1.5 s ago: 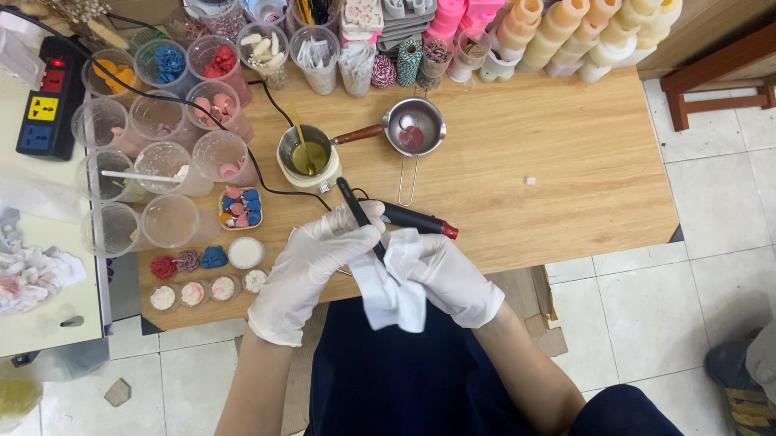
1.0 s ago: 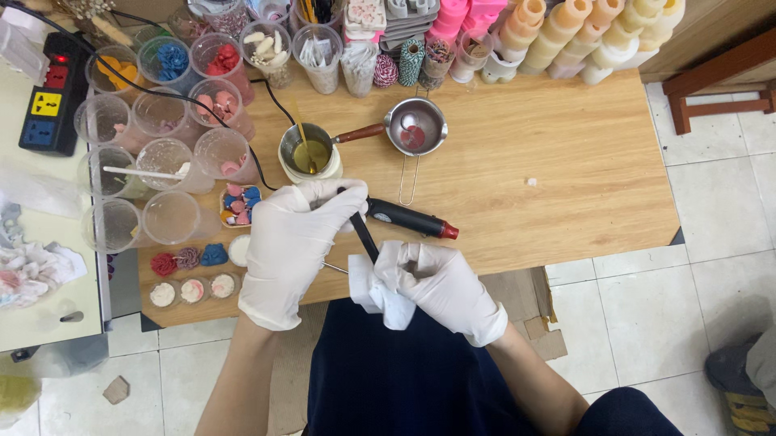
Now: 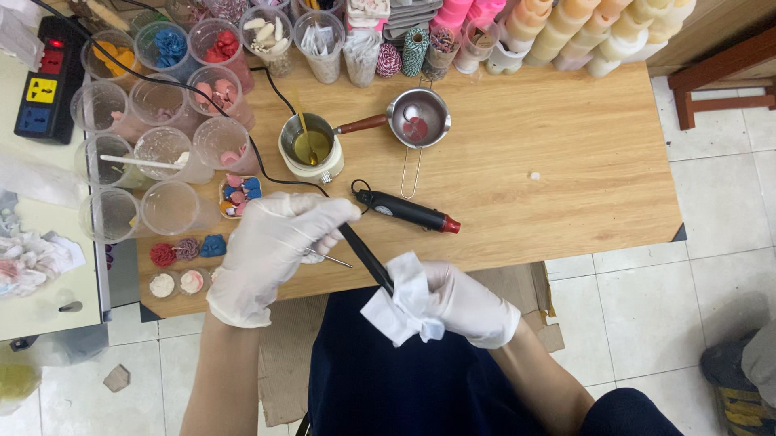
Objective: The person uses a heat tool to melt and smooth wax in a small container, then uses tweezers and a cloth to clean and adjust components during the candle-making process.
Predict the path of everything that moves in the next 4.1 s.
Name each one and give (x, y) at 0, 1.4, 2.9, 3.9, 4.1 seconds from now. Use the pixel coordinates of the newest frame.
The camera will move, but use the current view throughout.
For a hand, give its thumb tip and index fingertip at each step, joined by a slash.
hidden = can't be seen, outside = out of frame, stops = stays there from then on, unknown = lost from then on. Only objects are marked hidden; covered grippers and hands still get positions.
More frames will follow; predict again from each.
black tweezers: (367, 258) (411, 210) (431, 218) (417, 213) (419, 216)
white wiping cloth: (404, 303) (455, 222) (479, 222) (490, 196) (477, 193)
left hand: (331, 206)/(337, 213) (349, 249)/(355, 238) (365, 244)/(377, 233) (353, 237)/(368, 227) (357, 239)/(371, 231)
right hand: (400, 293)/(404, 315) (458, 218)/(451, 204) (457, 216)/(465, 176) (492, 197)/(520, 170) (511, 194)/(529, 179)

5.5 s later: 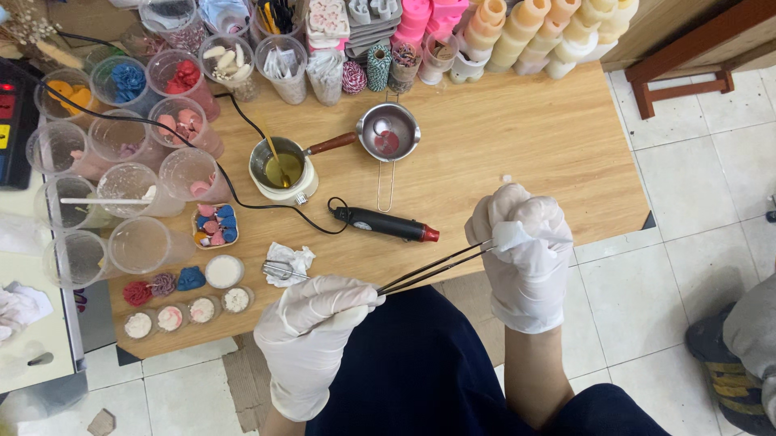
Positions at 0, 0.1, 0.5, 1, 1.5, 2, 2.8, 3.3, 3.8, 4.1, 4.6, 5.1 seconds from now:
black tweezers: (427, 271) (427, 271) (422, 267) (426, 267) (430, 277) (423, 247) (413, 218) (388, 200) (395, 214) (382, 227) (395, 207) hidden
white wiping cloth: (515, 240) (515, 237) (509, 242) (513, 266) (521, 273) (474, 241) (424, 210) (381, 249) (391, 239) (558, 152) (379, 228) (499, 164)
left hand: (367, 306)/(363, 289) (367, 306)/(363, 289) (364, 297)/(358, 280) (368, 300)/(361, 282) (371, 308)/(363, 291) (370, 279)/(371, 264) (381, 257)/(391, 259) (359, 251)/(373, 250) (359, 253)/(366, 263) (341, 263)/(349, 261) (366, 271)/(366, 245) (315, 207)/(314, 196)
right hand: (515, 239)/(523, 255) (515, 237)/(522, 256) (489, 242)/(514, 235) (484, 244)/(501, 253) (490, 252)/(503, 263) (452, 236)/(479, 209) (426, 200)/(411, 186) (378, 227)/(363, 229) (391, 214)/(387, 212) (570, 126)/(556, 125) (374, 216)/(365, 217) (527, 130)/(504, 151)

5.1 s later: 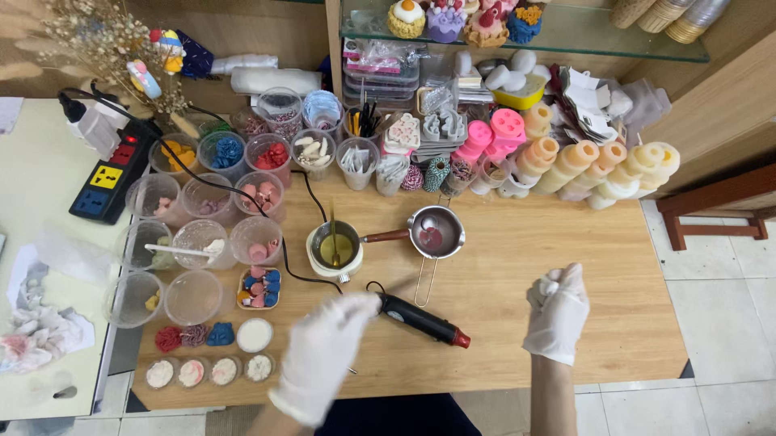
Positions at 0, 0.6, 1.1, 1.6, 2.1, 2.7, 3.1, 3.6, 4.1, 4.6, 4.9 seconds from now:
white wiping cloth: (546, 288) (525, 308) (509, 291) (355, 353) (418, 340) (425, 269) (356, 179) (344, 200) (336, 209) (333, 217) (335, 222)
gold stirring spoon: (333, 239) (333, 239) (333, 239) (333, 239) (333, 239) (333, 239) (334, 226) (334, 227) (325, 230) (326, 221) (326, 220)
left hand: (373, 305)/(373, 293) (343, 86)/(344, 90) (349, 128)/(341, 126) (320, 371)/(303, 358) (284, 428)/(280, 401) (312, 181)/(311, 180) (326, 186)/(325, 187) (324, 195)/(326, 195) (321, 202)/(325, 203) (320, 207)/(320, 202) (328, 207)/(325, 205)
right hand: (576, 263)/(552, 278) (545, 291)/(526, 299) (527, 269)/(506, 280) (351, 367)/(355, 355) (410, 342)/(412, 330) (420, 268)/(427, 260) (354, 186)/(361, 181) (336, 208)/(336, 198) (327, 216)/(331, 204) (325, 225)/(334, 212) (329, 228)/(338, 217)

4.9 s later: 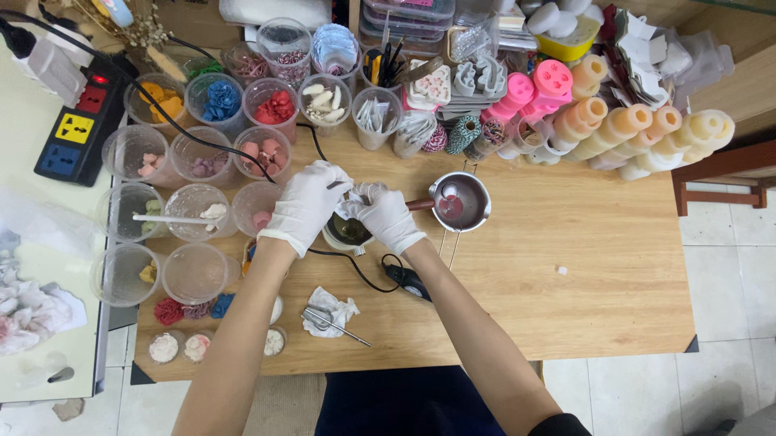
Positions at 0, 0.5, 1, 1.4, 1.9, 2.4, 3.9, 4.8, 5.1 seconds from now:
white wiping cloth: (352, 201) (350, 202) (353, 191) (380, 181) (485, 220) (446, 212) (418, 349) (432, 289) (421, 285)
black heat gun with red nozzle: (407, 281) (407, 281) (407, 281) (407, 281) (407, 281) (407, 281) (369, 334) (447, 212) (479, 135)
gold stirring spoon: (346, 203) (344, 206) (344, 212) (347, 201) (345, 206) (379, 218) stops
steel melting bowl with wire handle: (460, 201) (460, 201) (460, 201) (460, 201) (460, 201) (463, 207) (476, 223) stops
left hand: (345, 186)/(341, 182) (346, 183)/(341, 181) (350, 183)/(349, 181) (347, 178)/(342, 176) (332, 171)/(326, 166) (398, 233)/(404, 194) (379, 341)/(371, 302) (460, 189)/(464, 168) (508, 130)/(504, 107)
right hand: (345, 208)/(355, 195) (344, 210)/(354, 192) (348, 197)/(356, 186) (379, 181)/(380, 177) (501, 207)/(494, 206) (441, 207)/(442, 202) (391, 375)/(406, 329) (416, 295)/(424, 273) (408, 286)/(416, 259)

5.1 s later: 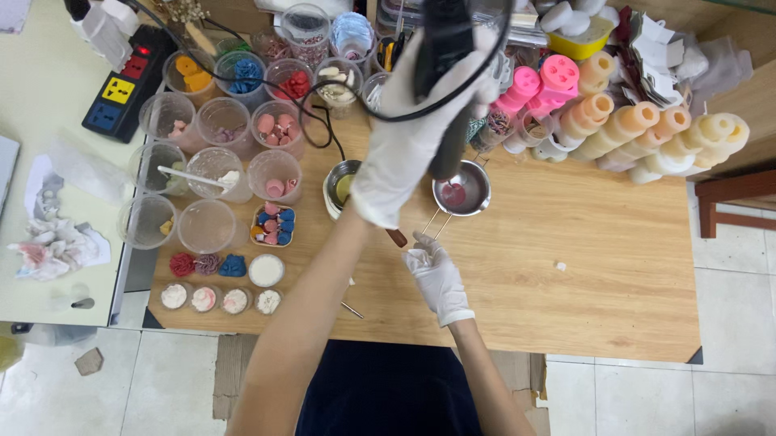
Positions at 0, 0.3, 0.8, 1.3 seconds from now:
white wiping cloth: (418, 259) (420, 268) (437, 277) (422, 264)
black heat gun with red nozzle: (449, 85) (336, 139) (329, 161) (328, 164)
left hand: (468, 75)/(470, 59) (348, 125)/(343, 108) (320, 132)/(318, 124) (318, 136)/(315, 130)
right hand: (405, 258)/(416, 235) (409, 263)/(417, 244) (430, 272)/(433, 259) (415, 252)/(412, 256)

